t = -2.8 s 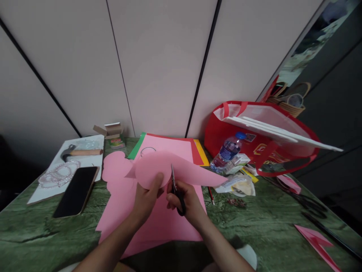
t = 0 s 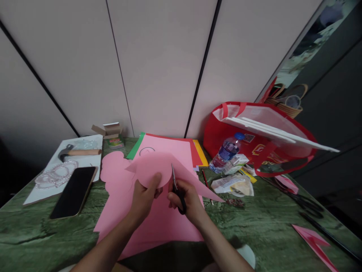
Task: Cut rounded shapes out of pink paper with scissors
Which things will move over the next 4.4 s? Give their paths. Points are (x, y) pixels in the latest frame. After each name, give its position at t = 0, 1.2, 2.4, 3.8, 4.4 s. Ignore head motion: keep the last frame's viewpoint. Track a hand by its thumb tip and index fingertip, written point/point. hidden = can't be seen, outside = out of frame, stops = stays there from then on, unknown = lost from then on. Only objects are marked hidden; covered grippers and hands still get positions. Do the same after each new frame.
pink paper offcut: (191, 179) (193, 183) (193, 185) stops
left hand: (159, 174)/(155, 193) (167, 181)/(165, 196) (166, 181)/(162, 199) (168, 184)/(169, 191) (168, 183)/(167, 194)
right hand: (165, 195)/(171, 195) (164, 200)/(171, 195) (166, 199)/(172, 195) (165, 203)/(172, 196) (166, 198)/(171, 197)

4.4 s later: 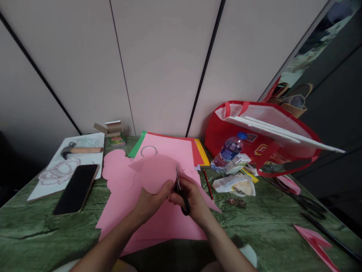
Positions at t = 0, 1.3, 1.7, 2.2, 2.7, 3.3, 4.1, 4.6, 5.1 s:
pink paper offcut: (196, 185) (202, 193) (203, 195) (204, 196) (205, 201) (206, 203) (206, 205) (207, 208) (208, 211)
left hand: (170, 182)/(168, 192) (167, 180)/(168, 187) (164, 176)/(158, 195) (164, 176)/(162, 196) (168, 180)/(167, 188) (167, 179)/(169, 186) (165, 178)/(161, 191) (162, 174)/(160, 192) (165, 177)/(164, 183)

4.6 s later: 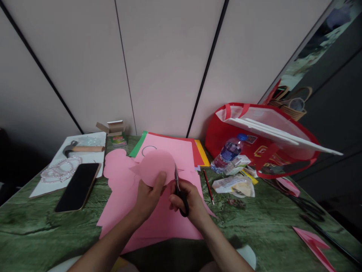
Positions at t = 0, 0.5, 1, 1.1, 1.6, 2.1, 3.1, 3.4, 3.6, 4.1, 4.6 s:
black-handled scissors: (179, 192) (180, 192) (180, 193) (180, 193) (181, 192) (189, 187) (193, 184) (200, 180) (201, 178) (187, 186) (187, 186)
pink paper circle: (157, 168) (159, 171) (159, 170) (159, 170) (159, 171) (161, 170) (167, 170) (172, 170) (172, 169) (169, 165) (169, 166)
pink paper offcut: (206, 207) (208, 210) (208, 212) (208, 212) (209, 213) (150, 247) stops
left hand: (163, 173)/(161, 190) (166, 176)/(165, 181) (166, 176)/(164, 183) (166, 176)/(164, 183) (166, 176)/(164, 182) (167, 174)/(163, 194) (161, 167)/(162, 177) (170, 174)/(168, 181) (170, 174)/(170, 185) stops
right hand: (167, 197)/(173, 196) (167, 197)/(171, 191) (168, 196)/(174, 193) (168, 196)/(174, 195) (169, 196)/(175, 196) (173, 188)/(180, 183) (178, 184)/(183, 177) (187, 177)/(191, 172) (190, 174)/(191, 171) (176, 188)/(177, 185) (174, 190)/(180, 185)

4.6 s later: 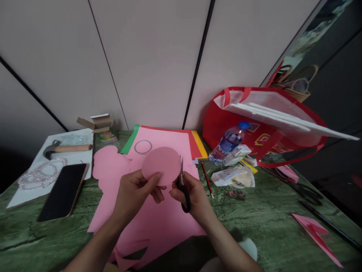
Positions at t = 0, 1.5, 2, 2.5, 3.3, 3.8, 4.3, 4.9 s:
pink paper circle: (161, 166) (157, 165) (157, 165) (159, 168) (157, 171) stops
left hand: (162, 176)/(162, 188) (156, 172)/(155, 186) (155, 171)/(153, 187) (156, 174)/(150, 190) (154, 177)/(146, 192) (153, 176)/(145, 192) (152, 177)/(144, 192) (152, 175)/(144, 189)
right hand: (168, 193)/(175, 187) (168, 193)/(174, 192) (167, 195)/(173, 195) (168, 194)/(173, 189) (166, 197)/(172, 191) (165, 198)/(171, 190) (165, 198)/(170, 192) (167, 196)/(172, 195)

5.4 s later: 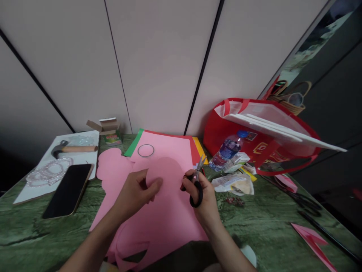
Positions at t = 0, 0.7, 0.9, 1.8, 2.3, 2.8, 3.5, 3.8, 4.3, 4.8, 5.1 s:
black-handled scissors: (196, 182) (191, 185) (183, 191) (183, 191) (184, 192) (184, 192) (194, 187) (193, 188) (180, 194) stops
pink paper circle: (165, 175) (167, 174) (160, 169) (161, 171) (162, 173) (162, 172) (165, 174) (166, 173) (162, 174) stops
left hand: (162, 180)/(155, 191) (173, 179)/(173, 196) (166, 176)/(168, 195) (166, 178)/(164, 198) (167, 180)/(162, 201) (167, 181)/(161, 201) (169, 182)/(162, 202) (177, 185)/(173, 206) (171, 181)/(166, 207) (170, 180)/(163, 204) (170, 181)/(161, 206)
right hand: (182, 179)/(186, 177) (176, 185)/(182, 181) (169, 195)/(174, 188) (169, 197)/(176, 191) (169, 199)/(177, 192) (170, 199)/(177, 195) (178, 185)/(183, 181) (179, 185)/(185, 182) (166, 200)/(173, 194) stops

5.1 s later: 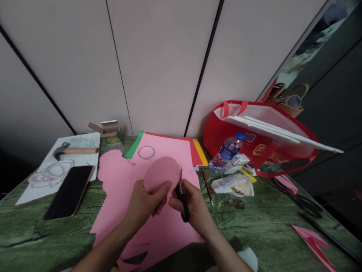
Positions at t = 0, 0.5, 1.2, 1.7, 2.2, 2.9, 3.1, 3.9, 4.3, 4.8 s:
black-handled scissors: (182, 195) (182, 196) (183, 195) (186, 193) (196, 186) (198, 187) (191, 192) (201, 187) (190, 194) (182, 195)
pink paper circle: (162, 175) (161, 175) (161, 171) (162, 169) (171, 175) (171, 176) (169, 177) (172, 174) (167, 175) (162, 172)
left hand: (170, 182)/(162, 206) (170, 182)/(163, 205) (167, 181)/(160, 204) (167, 179)/(158, 201) (171, 182)/(159, 198) (165, 177)/(154, 194) (160, 174)/(151, 192) (171, 182)/(164, 202) (170, 181)/(164, 208) (165, 179)/(156, 200)
right hand: (166, 202)/(176, 195) (167, 202)/(174, 196) (169, 199)/(174, 198) (173, 195)/(178, 197) (185, 181)/(188, 182) (185, 182)/(189, 182) (176, 188)/(180, 185) (188, 181)/(191, 180) (177, 189)/(182, 188) (168, 200)/(173, 194)

